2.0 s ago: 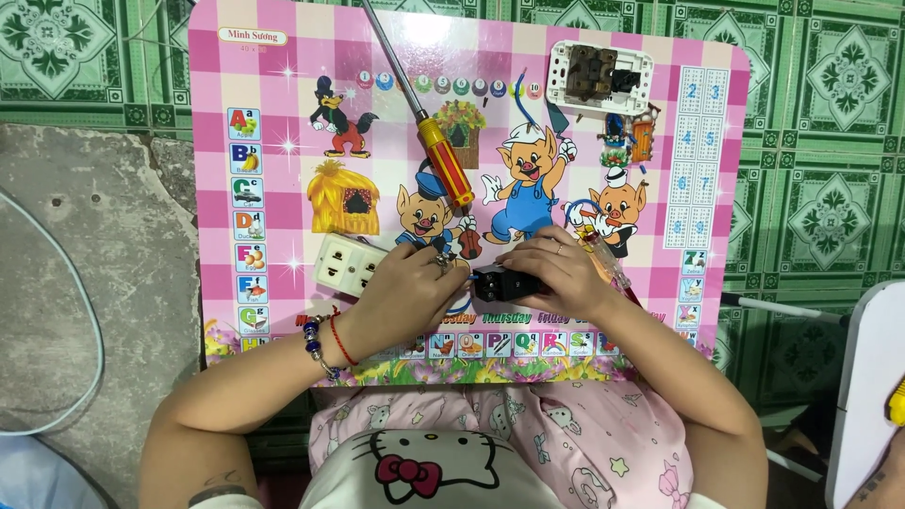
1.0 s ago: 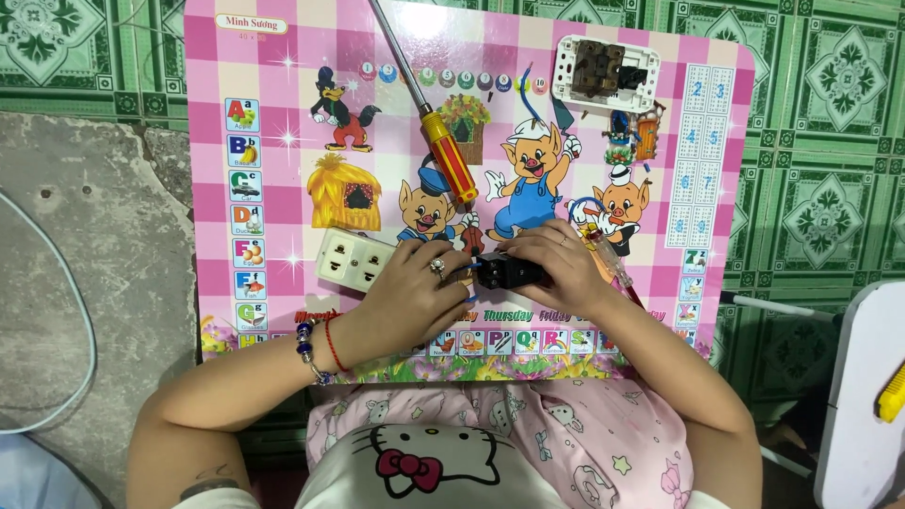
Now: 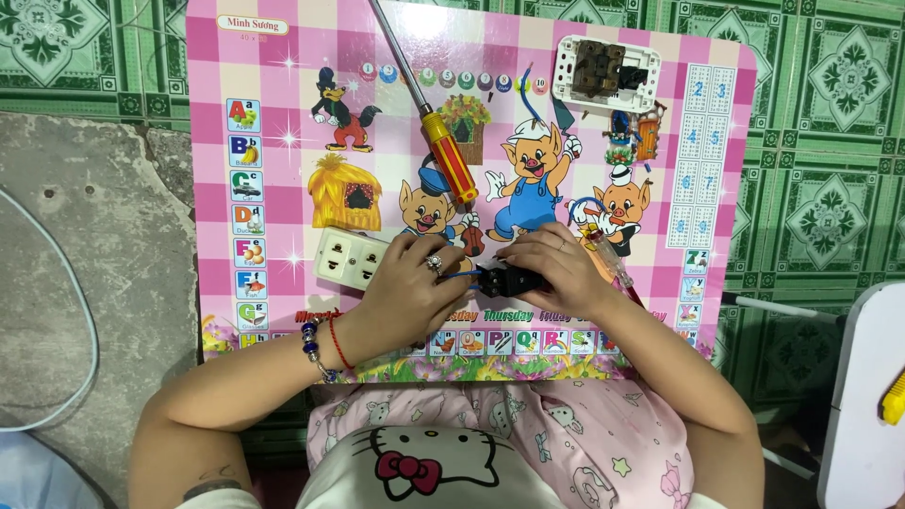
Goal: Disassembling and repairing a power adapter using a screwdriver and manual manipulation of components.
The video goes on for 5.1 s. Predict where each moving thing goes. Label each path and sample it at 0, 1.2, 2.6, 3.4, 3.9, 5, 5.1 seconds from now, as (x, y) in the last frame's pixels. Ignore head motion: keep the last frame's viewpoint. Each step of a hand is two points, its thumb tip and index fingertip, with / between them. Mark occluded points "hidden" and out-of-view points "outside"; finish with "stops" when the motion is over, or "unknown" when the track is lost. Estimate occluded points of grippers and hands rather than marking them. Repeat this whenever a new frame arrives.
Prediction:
red and yellow screwdriver: (431, 126) (431, 126) (431, 126) (431, 126) (431, 126) (706, 280) (699, 289)
left hand: (474, 291)/(465, 284) (474, 289)/(467, 285) (482, 286)/(470, 273) (469, 273)/(461, 271) (474, 272)/(465, 261) (472, 273)/(463, 258) (483, 292)/(474, 240)
right hand: (499, 285)/(502, 261) (500, 284)/(504, 257) (500, 279)/(505, 245) (495, 275)/(499, 245) (507, 299)/(516, 237) (779, 309)/(807, 278) (765, 311)/(792, 292)

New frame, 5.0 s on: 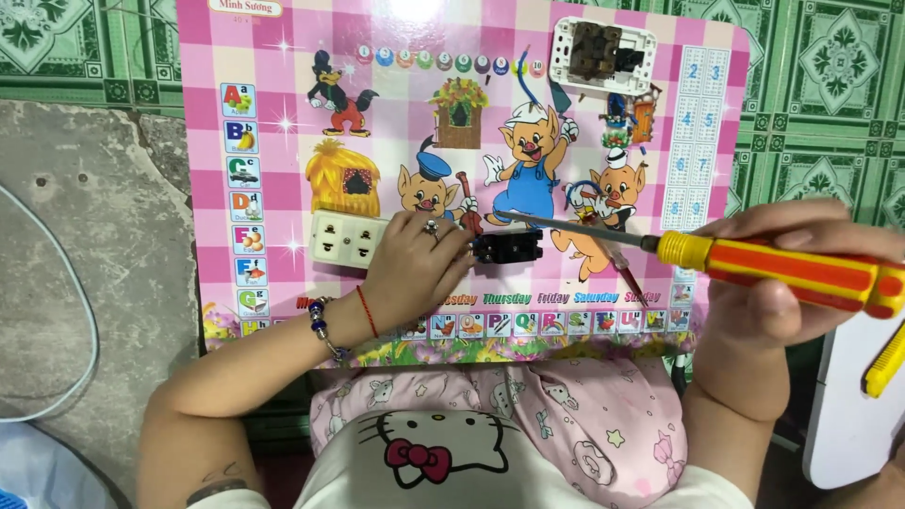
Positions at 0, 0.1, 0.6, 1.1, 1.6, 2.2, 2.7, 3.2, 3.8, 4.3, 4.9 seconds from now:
red and yellow screwdriver: (714, 256) (706, 265) (649, 259) (598, 254) (582, 257) (575, 269) (581, 277) (579, 306) (568, 301) (572, 315) (585, 296)
left hand: (476, 256)/(467, 240) (486, 274)/(477, 222) (500, 265)/(495, 224) stops
right hand: (785, 284)/(812, 253) (770, 286)/(797, 267) (654, 279)/(727, 242) (593, 282)/(649, 248) (555, 277)/(648, 252) (612, 328)/(638, 293) (630, 324)/(609, 268) (574, 379)/(645, 357) (604, 338)/(618, 342) (602, 365)/(617, 366) (574, 333)/(660, 351)

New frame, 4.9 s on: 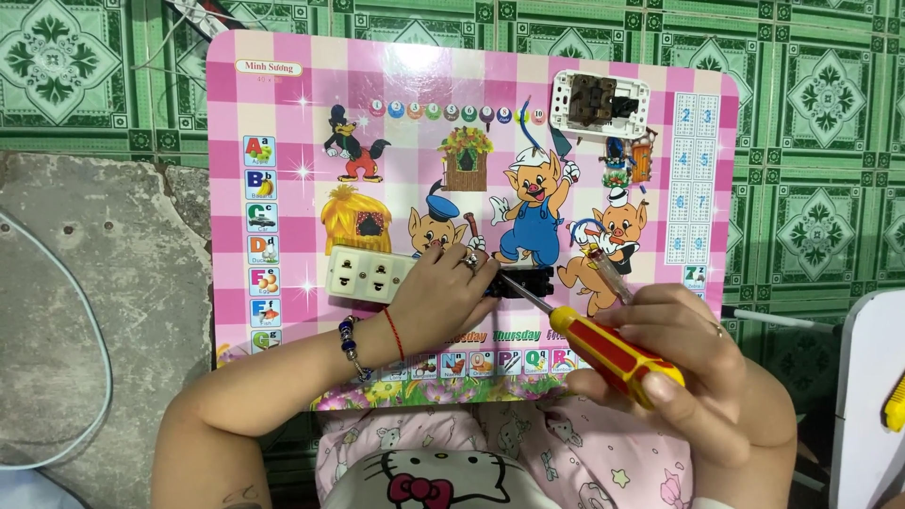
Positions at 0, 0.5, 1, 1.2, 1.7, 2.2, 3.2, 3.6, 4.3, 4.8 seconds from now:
red and yellow screwdriver: (585, 336) (583, 334) (581, 334) (566, 347) (566, 341) (583, 322) (575, 333) (566, 349) (583, 343) (593, 325)
right hand: (577, 372)/(659, 390) (551, 363)/(653, 378) (571, 385)/(609, 326) (586, 393)/(622, 399) (587, 375)/(617, 391) (569, 346)/(638, 348) (559, 379)/(620, 371) (545, 377)/(590, 401) (584, 376)/(568, 327) (671, 401)/(583, 326)

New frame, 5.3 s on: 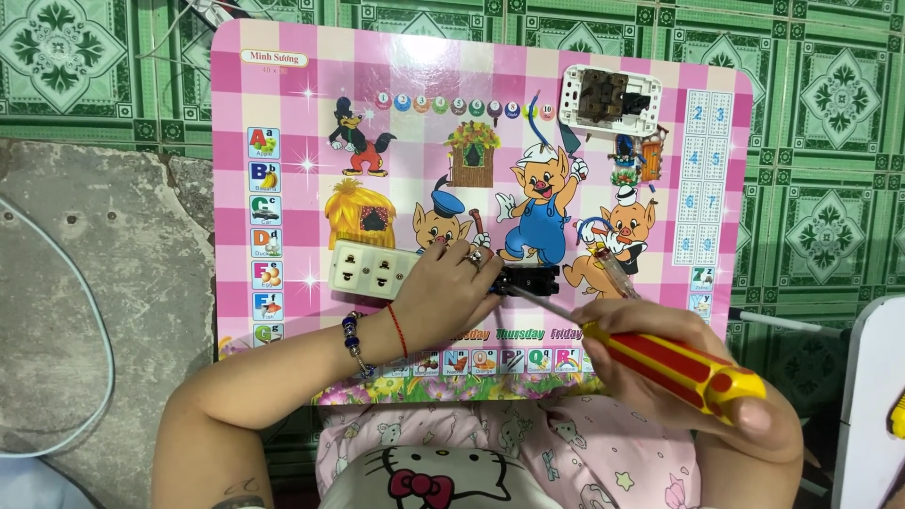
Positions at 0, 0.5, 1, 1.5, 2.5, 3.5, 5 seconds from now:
red and yellow screwdriver: (629, 349) (599, 347) (614, 344) (593, 369) (600, 336) (597, 367) (603, 366)
right hand: (725, 399)/(618, 330) (634, 381)/(575, 332) (701, 388)/(603, 326) (728, 449)/(562, 351) (636, 393)/(665, 342) (665, 409)/(585, 351) (592, 429)/(639, 353)

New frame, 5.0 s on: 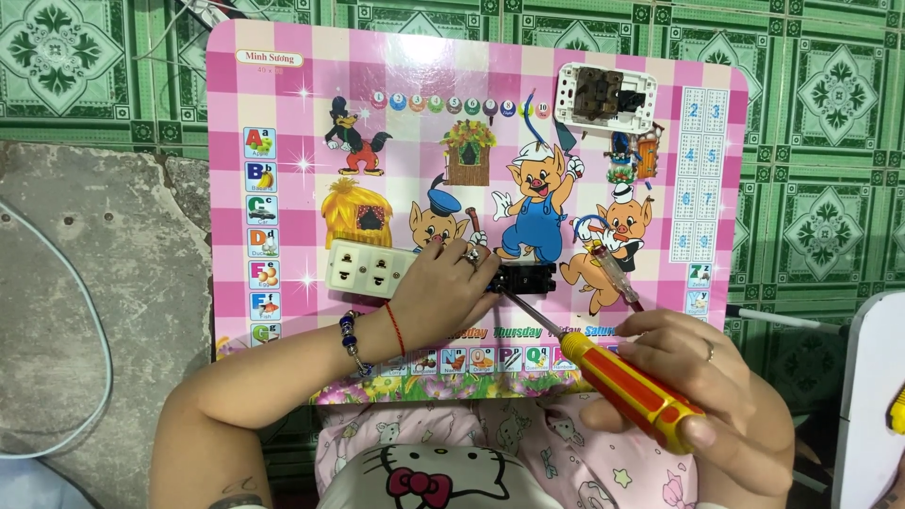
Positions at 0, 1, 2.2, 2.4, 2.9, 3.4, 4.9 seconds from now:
red and yellow screwdriver: (600, 365) (598, 351) (595, 353) (596, 352) (591, 353) (597, 342) (598, 354)
right hand: (589, 427)/(635, 351) (616, 417)/(673, 379) (601, 399)/(634, 348) (615, 384)/(607, 325) (634, 402)/(598, 332) (631, 396)/(606, 323) (644, 395)/(605, 338)

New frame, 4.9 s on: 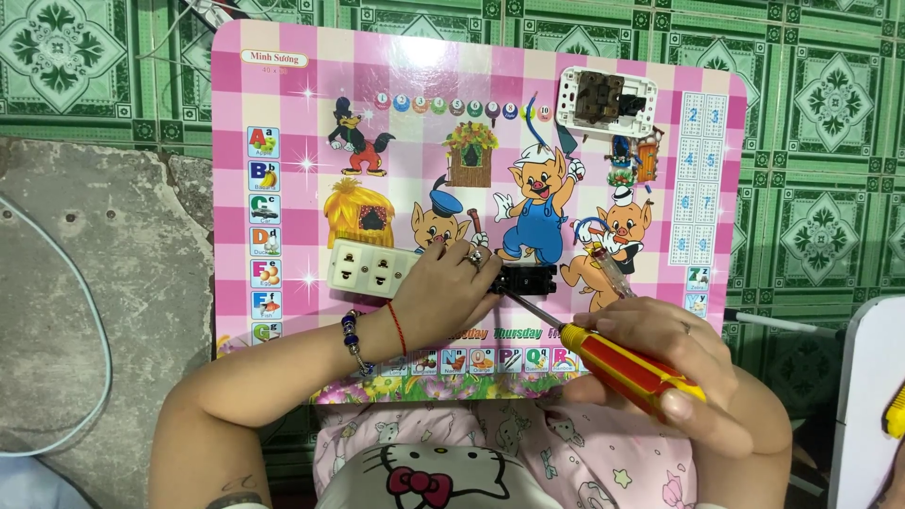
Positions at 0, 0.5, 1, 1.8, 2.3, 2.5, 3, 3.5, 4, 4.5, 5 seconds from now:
red and yellow screwdriver: (600, 353) (599, 356) (597, 344) (599, 347) (595, 357) (595, 350) (589, 353) (589, 359) (589, 359) (584, 368) (591, 364)
right hand: (645, 394)/(607, 338) (601, 404)/(658, 391) (592, 367)/(611, 330) (613, 381)/(604, 318) (554, 369)/(666, 410) (578, 394)/(654, 398) (566, 382)/(655, 400) (570, 406)/(652, 406) (564, 412)/(587, 334) (573, 428)/(645, 395) (566, 410)/(668, 412)

